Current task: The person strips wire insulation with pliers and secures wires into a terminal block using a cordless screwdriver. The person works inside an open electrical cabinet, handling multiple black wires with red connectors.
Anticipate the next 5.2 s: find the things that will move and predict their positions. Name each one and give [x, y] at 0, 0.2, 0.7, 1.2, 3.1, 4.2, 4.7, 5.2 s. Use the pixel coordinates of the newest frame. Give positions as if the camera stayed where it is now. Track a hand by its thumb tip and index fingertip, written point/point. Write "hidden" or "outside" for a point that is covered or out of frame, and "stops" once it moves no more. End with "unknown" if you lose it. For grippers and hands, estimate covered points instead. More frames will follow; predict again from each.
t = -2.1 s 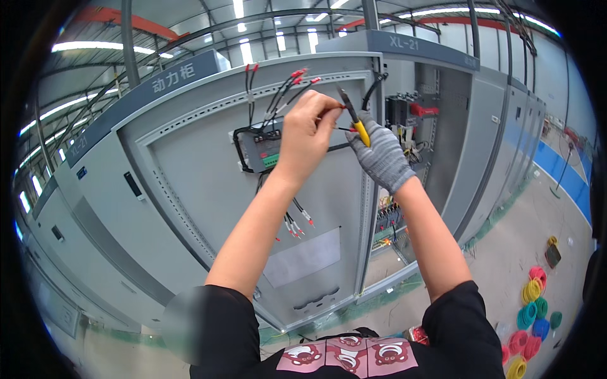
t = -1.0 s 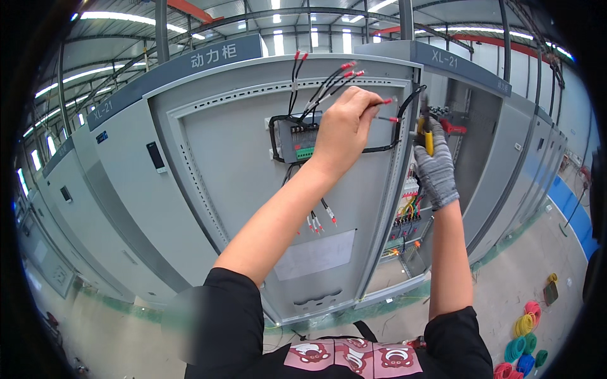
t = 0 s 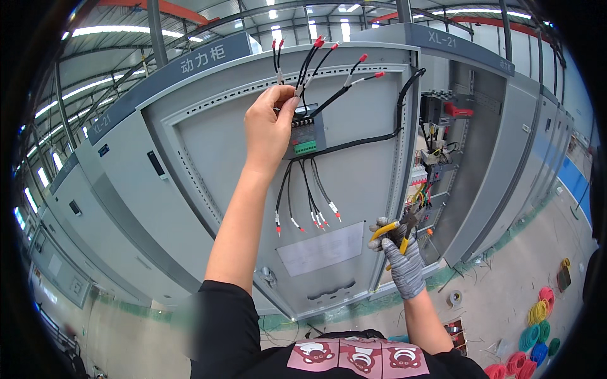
yellow-handled pliers: [398, 233] [397, 236] [390, 235] [382, 235] [353, 90] [397, 177] [351, 138] [356, 131]
pair of black wires with red connectors: [303, 71] [295, 69] [306, 70] [297, 78] [284, 76] [315, 148] [299, 181] [321, 161]
left hand: [296, 100]/[294, 92] [294, 96]/[290, 94] [299, 99]/[293, 94] [291, 99]/[291, 99] [304, 105]/[300, 101] [311, 128]/[314, 127] [307, 170]/[314, 167] [307, 164]/[323, 152]
right hand: [383, 238]/[381, 220] [381, 241]/[376, 224] [375, 243]/[368, 228] [366, 244]/[359, 229] [305, 97]/[317, 94] [342, 157]/[349, 142] [310, 145]/[307, 125] [317, 141]/[315, 125]

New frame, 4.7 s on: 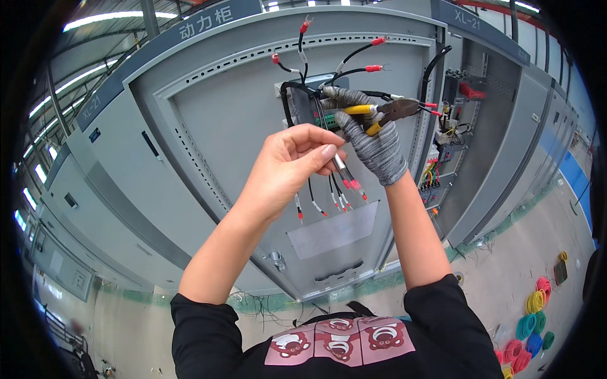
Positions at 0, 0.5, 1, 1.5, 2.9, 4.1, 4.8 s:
yellow-handled pliers: [381, 113] [387, 105] [460, 109] [463, 109] [396, 99] [396, 89] [410, 95]
pair of black wires with red connectors: [340, 163] [352, 145] [371, 91] [365, 96] [359, 88] [372, 79] [378, 108]
left hand: [337, 147]/[343, 144] [336, 141]/[356, 128] [373, 99]/[373, 90] [364, 105]/[359, 97] [376, 95]/[380, 93] [377, 84]/[378, 83] [375, 97]/[383, 94]
right hand: [334, 119]/[331, 95] [343, 115]/[340, 96] [407, 92]/[401, 80] [407, 94]/[404, 86] [381, 114]/[390, 98] [375, 104]/[380, 95] [384, 123]/[388, 105]

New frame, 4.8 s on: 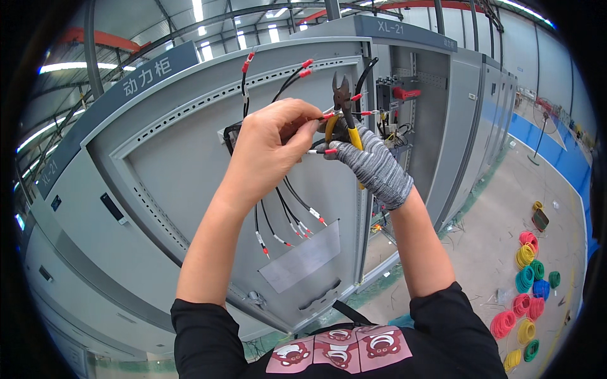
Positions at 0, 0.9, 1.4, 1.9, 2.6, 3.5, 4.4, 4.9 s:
yellow-handled pliers: [345, 116] [337, 118] [332, 110] [404, 149] [304, 113] [295, 111] [296, 108] [303, 113]
pair of black wires with red connectors: [318, 135] [319, 132] [316, 124] [304, 90] stops
pair of black wires with red connectors: [245, 89] [245, 89] [245, 89] [245, 89] [245, 89] [245, 89] [252, 72] [244, 74]
left hand: [313, 126]/[320, 122] [313, 119]/[318, 115] [313, 115]/[315, 111] [258, 124]/[257, 94] [270, 107]/[271, 101] [268, 85]/[270, 71] [252, 94]/[251, 93] [246, 51]/[247, 46]
right hand: [327, 147]/[327, 130] [321, 145]/[325, 124] [318, 132]/[319, 117] [372, 140]/[368, 137] [270, 126]/[270, 114] [262, 122]/[264, 122] [265, 124]/[269, 122] [273, 124]/[273, 114]

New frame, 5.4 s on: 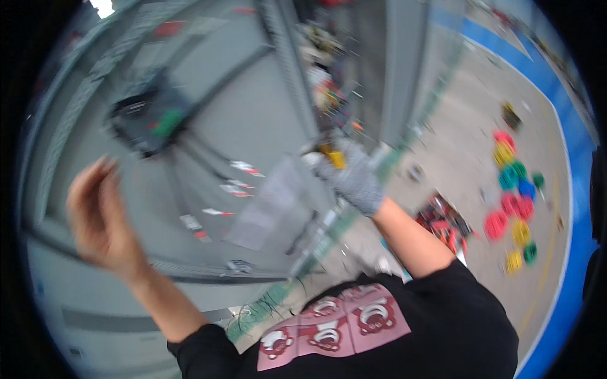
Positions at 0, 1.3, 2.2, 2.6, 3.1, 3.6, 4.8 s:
yellow-handled pliers: [330, 150] [445, 256] hidden hidden hidden hidden hidden
cordless screwdriver: hidden [416, 215] [430, 211] [436, 209] [366, 146] [256, 20] [196, 17]
pair of black wires with red connectors: [209, 17] [209, 17] [209, 17] [209, 17] [209, 17] [209, 17] outside
left hand: [109, 183]/[103, 162] [371, 273]/[372, 271] [364, 283]/[362, 280] [350, 216]/[347, 211] [134, 97]/[118, 95] [131, 83]/[117, 89] [137, 66]/[126, 39]
right hand: [309, 162]/[310, 151] [440, 259]/[449, 261] [426, 207]/[424, 210] [424, 197]/[424, 199] [356, 160]/[360, 148] [225, 31]/[229, 18] [163, 30]/[158, 13]

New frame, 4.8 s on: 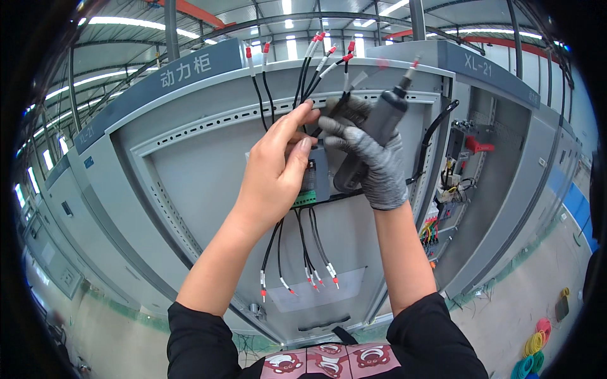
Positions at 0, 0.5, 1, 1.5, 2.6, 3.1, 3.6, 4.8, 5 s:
cordless screwdriver: [375, 133] [373, 130] [364, 128] [376, 131] [357, 168] [354, 120] [346, 121] [339, 118] [336, 116]
pair of black wires with red connectors: [345, 87] [342, 101] [323, 159] [318, 143] [327, 135] [317, 133] [306, 142] [312, 139] [304, 142]
left hand: [308, 142]/[308, 104] [322, 101]/[339, 78] [324, 146]/[321, 135] [327, 140]/[307, 118] [320, 142]/[319, 122] [315, 137]/[312, 130] [300, 154]/[293, 152] [315, 135]/[302, 123] [314, 147]/[299, 135]
right hand: [345, 128]/[345, 100] [341, 132]/[339, 110] [334, 131]/[329, 110] [341, 137]/[341, 122] [332, 168]/[331, 158] [324, 120]/[322, 109] [316, 125]/[315, 111] [312, 130]/[315, 115] [307, 128]/[313, 113]

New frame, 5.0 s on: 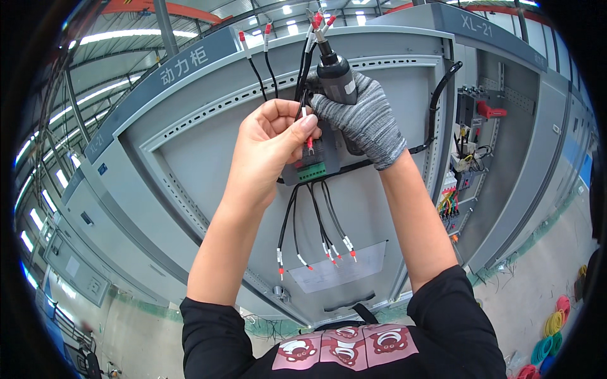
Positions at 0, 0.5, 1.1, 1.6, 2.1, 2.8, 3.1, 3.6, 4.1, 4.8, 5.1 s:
cordless screwdriver: [339, 87] [335, 82] [322, 79] [352, 86] [356, 133] [384, 293] [370, 306] [395, 271] [388, 217] [374, 192] [373, 192]
pair of black wires with red connectors: [305, 114] [293, 110] [287, 126] [291, 113] [304, 110] [306, 107] [309, 106] [302, 99] [321, 95] stops
left hand: [318, 119]/[303, 109] [294, 117]/[287, 118] [287, 135]/[289, 135] [311, 116]/[297, 125] [329, 125]/[311, 123] [319, 124]/[303, 115] [318, 124]/[303, 115] [320, 119]/[309, 110] [329, 114]/[312, 105] stops
right hand: [310, 102]/[316, 87] [308, 104]/[315, 85] [300, 102]/[314, 84] [322, 104]/[331, 93] [318, 140]/[326, 127] [374, 308]/[365, 288] [372, 320]/[361, 299] [400, 289]/[392, 263] [398, 264]/[408, 195] [388, 231]/[389, 178] [390, 231]/[389, 177]

